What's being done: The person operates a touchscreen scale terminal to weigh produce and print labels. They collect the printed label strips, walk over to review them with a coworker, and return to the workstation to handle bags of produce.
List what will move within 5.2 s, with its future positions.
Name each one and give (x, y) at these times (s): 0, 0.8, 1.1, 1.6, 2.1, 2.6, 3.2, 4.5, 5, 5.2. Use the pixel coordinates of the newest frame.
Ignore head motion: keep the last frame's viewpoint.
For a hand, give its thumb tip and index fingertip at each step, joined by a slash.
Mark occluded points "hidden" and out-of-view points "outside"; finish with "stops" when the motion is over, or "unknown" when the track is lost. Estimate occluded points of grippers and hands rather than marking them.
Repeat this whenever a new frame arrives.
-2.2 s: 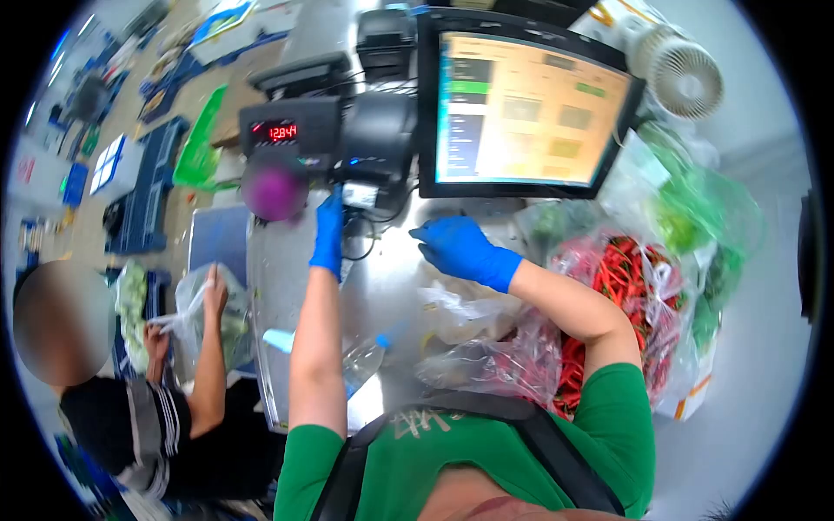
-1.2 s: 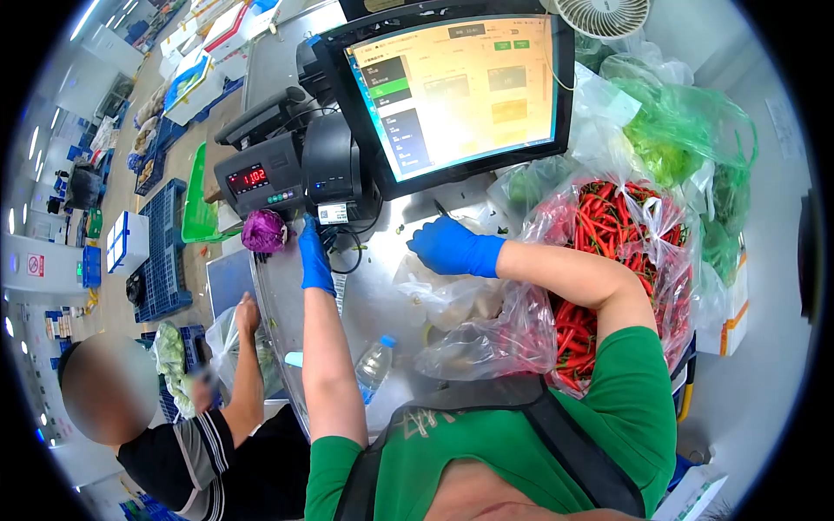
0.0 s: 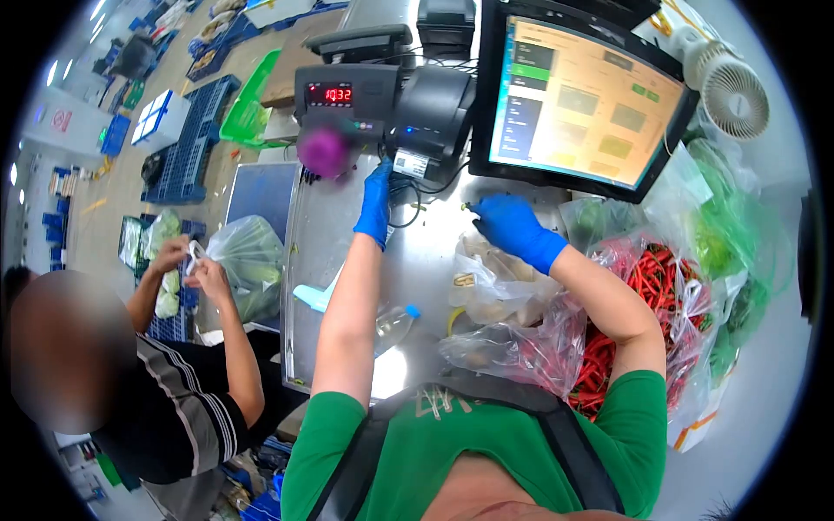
single white label sticker: (410, 164) (354, 208) (331, 228) (252, 248) (255, 255) (257, 259) (260, 265) hidden hidden hidden
left hand: (387, 160)/(401, 164) (402, 177)/(400, 159) (356, 230)/(351, 219) (317, 300)/(301, 280) (319, 301)/(306, 281) (318, 300)/(308, 284) (388, 268)/(355, 240) stops
right hand: (476, 224)/(476, 219) (397, 165)/(396, 162) (319, 230)/(317, 222) (249, 241)/(251, 240) (258, 257)/(260, 229) (287, 239)/(283, 231) (596, 202)/(594, 179) (595, 192)/(599, 181) (580, 195)/(581, 156) (594, 174)/(598, 141)

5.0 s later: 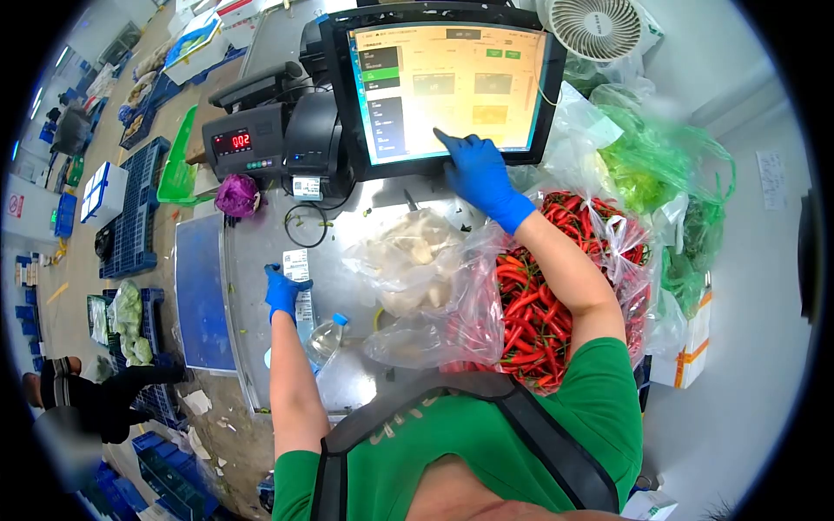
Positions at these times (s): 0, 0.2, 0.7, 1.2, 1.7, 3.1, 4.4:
right hand: (452, 168)/(439, 132) (461, 144)/(454, 112) (468, 138)/(468, 123) (465, 128)/(465, 115) (445, 129)/(444, 118) (469, 137)/(467, 111) (458, 121)/(459, 108)

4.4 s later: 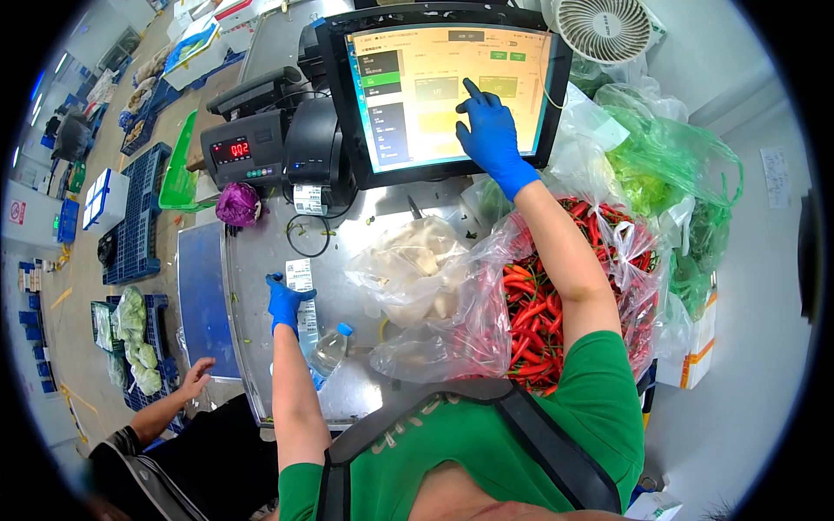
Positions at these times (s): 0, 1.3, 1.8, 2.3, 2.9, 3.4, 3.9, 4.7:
label strip with long blank blue tail: (306, 309) (306, 309) (306, 309) (309, 309) (305, 270) (295, 279) (302, 273) (303, 266)
left hand: (312, 292)/(281, 275) (314, 294)/(282, 277) (314, 294)/(286, 280) (313, 294)/(304, 279) (303, 237)/(294, 215) (275, 249)/(283, 235) (288, 244)/(292, 235) (292, 235)/(295, 228)
right hand: (463, 127)/(463, 113) (432, 184)/(414, 158) (395, 148)/(390, 128) (389, 213)/(376, 198) (390, 284)/(375, 277) (390, 286)/(376, 276) (387, 285)/(378, 279) (381, 262)/(372, 256)

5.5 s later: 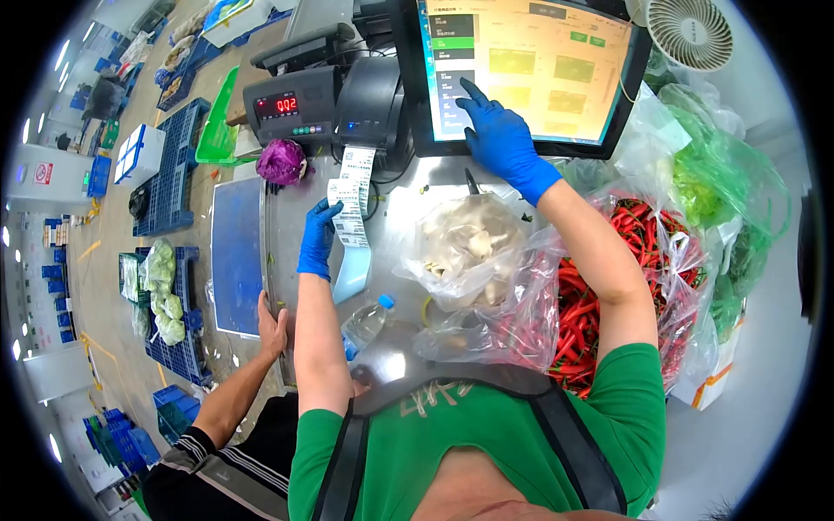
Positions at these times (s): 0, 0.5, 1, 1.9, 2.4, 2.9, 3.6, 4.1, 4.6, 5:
label strip with long blank blue tail: (353, 238) (350, 261) (348, 264) stops
left hand: (339, 206)/(343, 197) (338, 232)/(341, 222) (341, 234)/(345, 228) (329, 248)/(332, 238) stops
right hand: (473, 131)/(464, 104) (468, 133)/(461, 106) (468, 138)/(458, 110) (481, 138)/(472, 114) (538, 108)/(539, 89) (524, 104)/(524, 84) (553, 157)/(555, 139) (479, 224)/(465, 196) (476, 235)/(465, 214) (476, 233)/(465, 214)

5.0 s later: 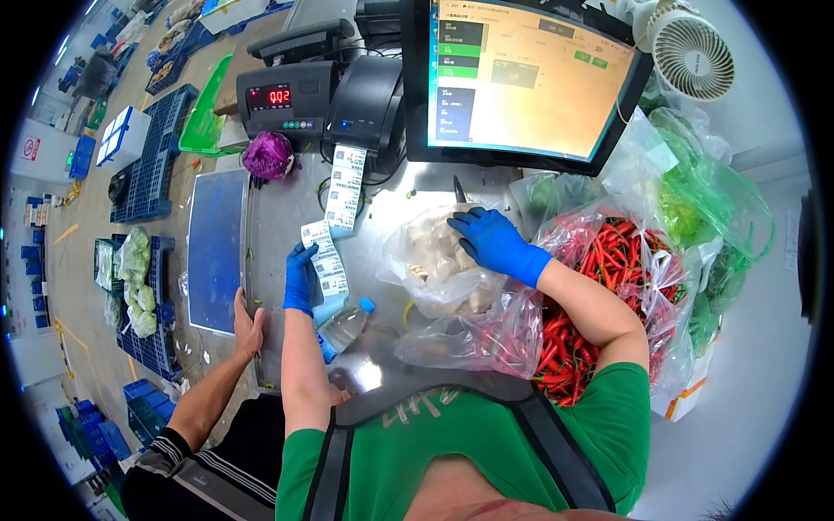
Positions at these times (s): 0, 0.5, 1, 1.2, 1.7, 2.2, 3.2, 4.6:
left hand: (314, 249)/(316, 238) (314, 248)/(316, 238) (315, 248)/(316, 238) (314, 248)/(315, 239) (314, 248)/(315, 239) (315, 248)/(316, 239) (314, 248)/(317, 238) (331, 256)/(332, 244)
right hand: (464, 242)/(454, 222) (464, 240)/(453, 220) (485, 159)/(473, 145) (493, 147)/(481, 133) (491, 155)/(478, 141) (463, 220)/(446, 207) (474, 169)/(460, 145) (453, 216)/(439, 197)

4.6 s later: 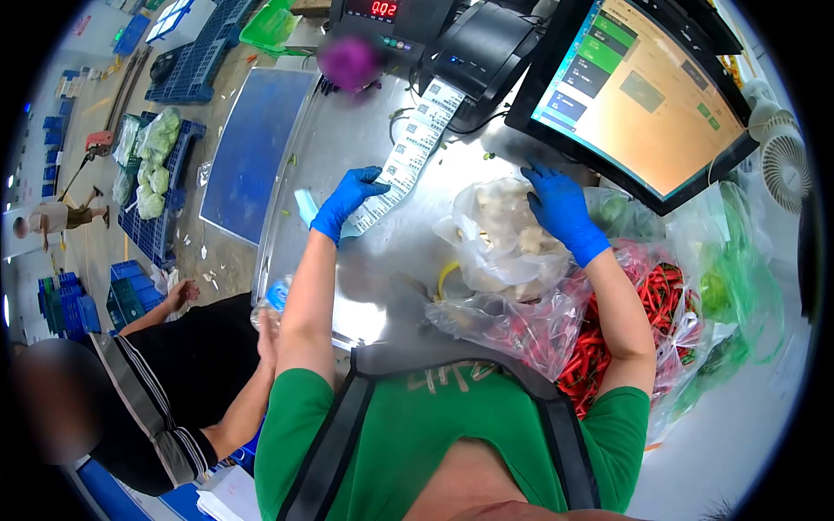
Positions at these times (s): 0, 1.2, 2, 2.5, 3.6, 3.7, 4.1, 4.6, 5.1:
label strip with long blank blue tail: (369, 211) (320, 237) (360, 274) (364, 400) hidden hidden hidden hidden hidden
printed QR label strip: (425, 125) (445, 120) (379, 219) (501, 303) (423, 272) (420, 271) (414, 267) (411, 268) (419, 261)
left hand: (388, 189)/(391, 176) (427, 197)/(429, 175) (348, 250)/(340, 220) (458, 369)/(473, 326) (372, 358)/(374, 307) (370, 355)/(372, 306) (365, 347)/(368, 301) (360, 344)/(364, 300) (330, 326)/(355, 307)
right hand: (532, 196)/(526, 172) (445, 162)/(424, 158) (417, 284)/(408, 240) (543, 384)/(544, 345) (474, 234)/(466, 215) (466, 229)/(460, 211) (451, 221)/(446, 202) (447, 219)/(443, 198) (458, 207)/(452, 190)

